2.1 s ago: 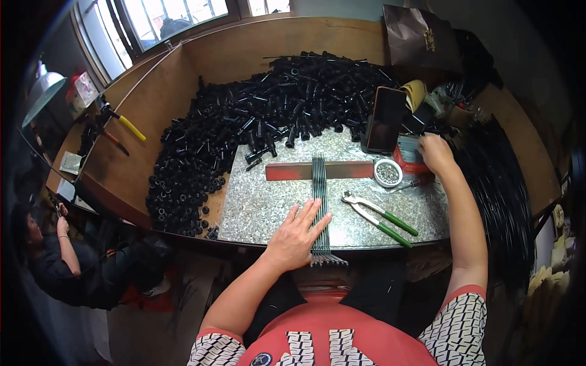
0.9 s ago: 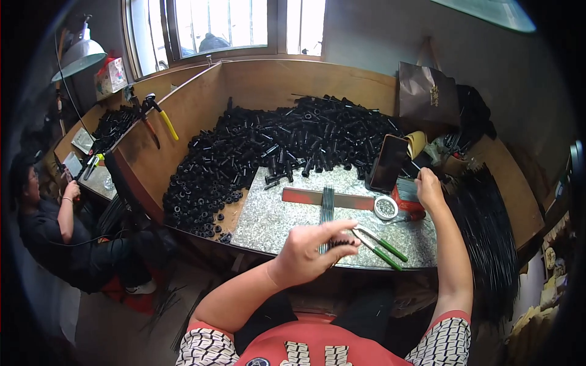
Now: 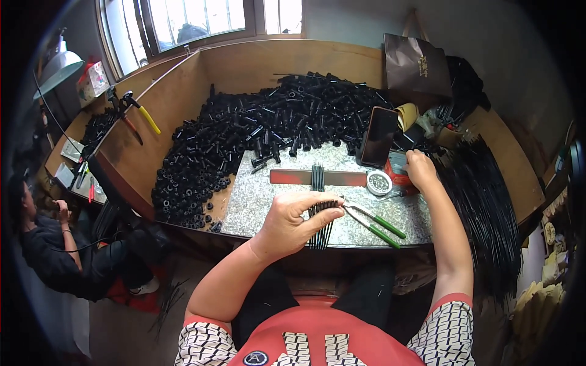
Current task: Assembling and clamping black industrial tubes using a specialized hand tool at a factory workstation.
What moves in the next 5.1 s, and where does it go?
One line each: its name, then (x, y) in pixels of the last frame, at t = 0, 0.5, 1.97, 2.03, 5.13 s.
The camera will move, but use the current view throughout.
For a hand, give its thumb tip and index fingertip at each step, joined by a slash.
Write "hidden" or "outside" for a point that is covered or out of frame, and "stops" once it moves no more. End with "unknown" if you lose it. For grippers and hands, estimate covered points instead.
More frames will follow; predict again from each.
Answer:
bundle of black umbrella ribs: (320, 220) (320, 212) (314, 195) (313, 199) (340, 258)
thin silver wire: (389, 156) (344, 194) hidden hidden hidden
left hand: (335, 211)/(339, 201) (330, 205)/(334, 196) (350, 251)/(349, 224) (346, 254)/(345, 225) (333, 241)/(319, 178)
right hand: (407, 163)/(411, 160) (379, 204)/(362, 187) (351, 233)/(344, 211) (348, 235)/(341, 218) (324, 243)/(321, 247)

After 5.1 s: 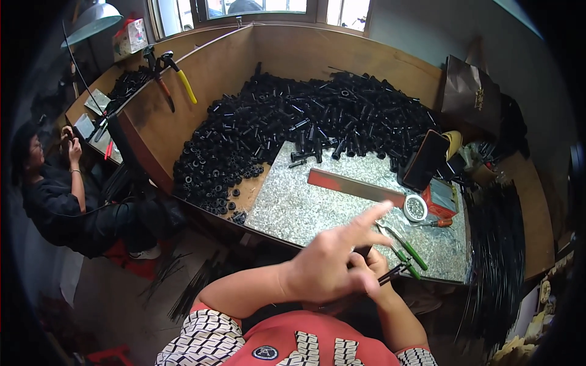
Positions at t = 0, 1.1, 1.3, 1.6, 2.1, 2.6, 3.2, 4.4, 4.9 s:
bundle of black umbrella ribs: (366, 279) (351, 276) (351, 275) (349, 279) (345, 274) (341, 277) stops
small black notched cap: hidden hidden hidden hidden hidden (336, 212) (341, 219) (346, 229) (344, 228)
left hand: (384, 276)/(381, 201) (274, 158)/(268, 151) (275, 158)/(272, 147) (282, 173)/(279, 166) (308, 211)/(315, 202) (341, 209)/(341, 195) (340, 216)/(346, 206) (345, 240)/(349, 227) (341, 240)/(348, 229)
right hand: (354, 260)/(349, 263) (348, 254)/(346, 257) (347, 253)/(346, 256) (346, 255)/(345, 257) (348, 251)/(345, 258) (346, 251)/(342, 257) (346, 249)/(340, 255) (341, 250)/(340, 254) (340, 253)/(340, 255)

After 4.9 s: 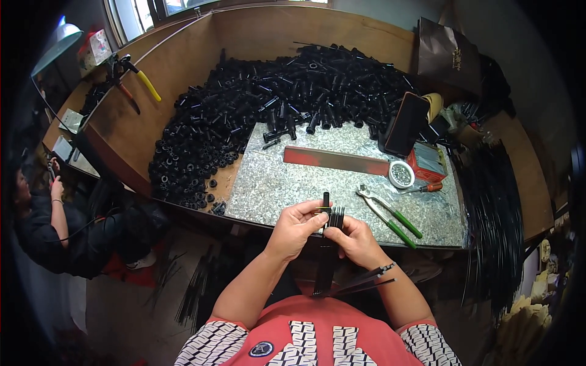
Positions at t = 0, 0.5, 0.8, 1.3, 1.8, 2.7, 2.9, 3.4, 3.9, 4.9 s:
small black notched cap: (326, 205) (332, 210) (324, 206) (320, 208) (318, 207) (339, 213) (338, 206) (342, 203) (346, 204) hidden
black plastic runner tube: hidden hidden hidden hidden hidden hidden hidden hidden (354, 174) (350, 188)
black plastic runner tube: hidden hidden hidden hidden hidden hidden hidden (326, 132) (334, 136) (352, 146)
thin silver wire: (334, 213) (330, 216) hidden hidden hidden hidden hidden hidden (341, 207) (346, 209)
left hand: (325, 218)/(331, 205) (328, 224)/(335, 210) (318, 217)/(325, 210) (310, 211)/(329, 208) (308, 211)/(327, 208) (325, 216)/(342, 214) (330, 211)/(350, 206) (334, 207)/(353, 206) (337, 209)/(356, 208) (340, 211)/(357, 219)
right hand: (326, 231)/(327, 233) (329, 233)/(328, 236) (322, 232)/(326, 238) (320, 231)/(331, 240) (318, 234)/(324, 242) (362, 235)/(366, 232) (353, 151)/(351, 148) (329, 137)/(337, 133) (360, 177)/(354, 148) (348, 196)/(350, 167)

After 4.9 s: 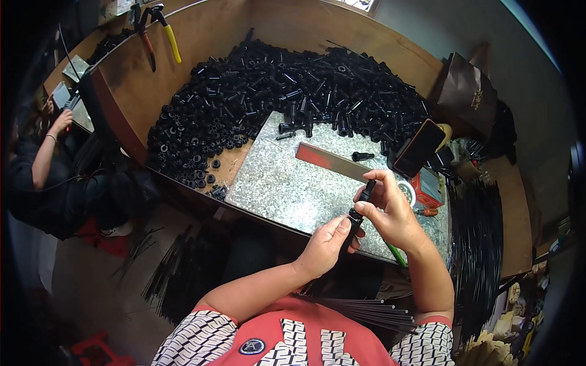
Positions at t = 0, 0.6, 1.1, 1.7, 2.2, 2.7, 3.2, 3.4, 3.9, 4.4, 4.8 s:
bundle of black umbrella ribs: (330, 267) (329, 266) (327, 266) (326, 264) (324, 262) (315, 259) (307, 266) (305, 265) (301, 264) (299, 265) (299, 259)
black plastic runner tube: (363, 199) (361, 201) (359, 198) (354, 200) (348, 196) (332, 192) (318, 194) (318, 192) (312, 189) (312, 189) (307, 191)
left hand: (348, 219)/(360, 229) (344, 216)/(359, 225) (345, 217)/(359, 225) (339, 213)/(354, 217) (335, 214)/(350, 221) (319, 211)/(334, 201) (308, 216)/(325, 210) (309, 213)/(326, 208) (301, 211)/(316, 206) (301, 210)/(314, 204) (298, 207)/(319, 210)
right hand: (359, 206)/(366, 179) (355, 206)/(365, 181) (355, 205)/(363, 179) (346, 225)/(349, 209) (341, 223)/(348, 213) (324, 229)/(322, 242) (318, 227)/(311, 241) (316, 228)/(310, 241) stops

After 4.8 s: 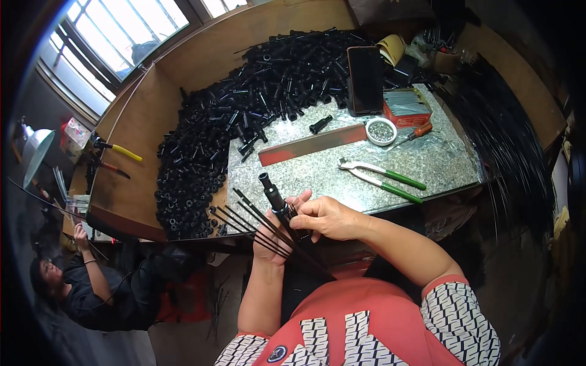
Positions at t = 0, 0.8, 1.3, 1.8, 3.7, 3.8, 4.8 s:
bundle of black umbrella ribs: (298, 252) (242, 225) (232, 229) (232, 227) (226, 237) (227, 233) (245, 241)
green-handled pincers: (381, 178) (381, 178) (381, 178) (381, 178) (381, 178) (362, 174) (329, 212)
black plastic runner tube: (272, 192) (245, 194) (236, 211) (244, 215) (229, 229) (229, 231) (254, 241)
thin silver wire: hidden (271, 213) (263, 222) (268, 225) (252, 232) (255, 231) (279, 233)
left hand: (271, 209)/(294, 201) (261, 219)/(251, 208) (257, 228)/(248, 218) (260, 232)/(258, 212) (264, 234)/(252, 227) (264, 233)/(255, 230) (293, 251)/(271, 229)
right hand: (290, 220)/(298, 231) (270, 222)/(287, 225) (263, 237)/(282, 236) (267, 244)/(281, 242) (323, 218)/(324, 198) (376, 184)/(382, 169) (360, 211)/(369, 197)

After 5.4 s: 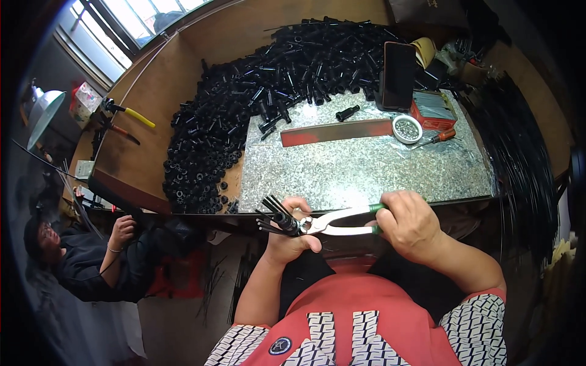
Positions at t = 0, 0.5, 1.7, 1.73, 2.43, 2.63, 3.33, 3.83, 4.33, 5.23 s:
bundle of black umbrella ribs: (277, 221) (282, 220) (281, 214) (283, 216) (267, 217) (270, 219) (278, 226) (246, 218) (255, 218) (266, 211)
green-handled pincers: (343, 222) (342, 242) (342, 237) (343, 242) (341, 232) (344, 232) (345, 240) (385, 188) (343, 209) (338, 215)
black plastic runner tube: (285, 221) (291, 220) (289, 213) (291, 217) (277, 218) (279, 221) (289, 227) (258, 222) (267, 224) (274, 213)
left hand: (317, 249)/(302, 207) (320, 250)/(315, 222) (316, 246)/(308, 207) (317, 251)/(308, 207) (305, 248)/(295, 205) (303, 253)/(297, 210) (302, 252)/(299, 220) (265, 240)/(280, 224) (293, 249)/(285, 210) (303, 235)/(298, 204)
right hand: (378, 225)/(382, 211) (368, 269)/(366, 246) (365, 252)/(361, 238) (366, 255)/(364, 254) (359, 246)/(371, 235) (379, 235)/(383, 222) (368, 252)/(376, 235) (387, 223)/(406, 212) (377, 203)/(384, 193) (381, 209)/(387, 209)

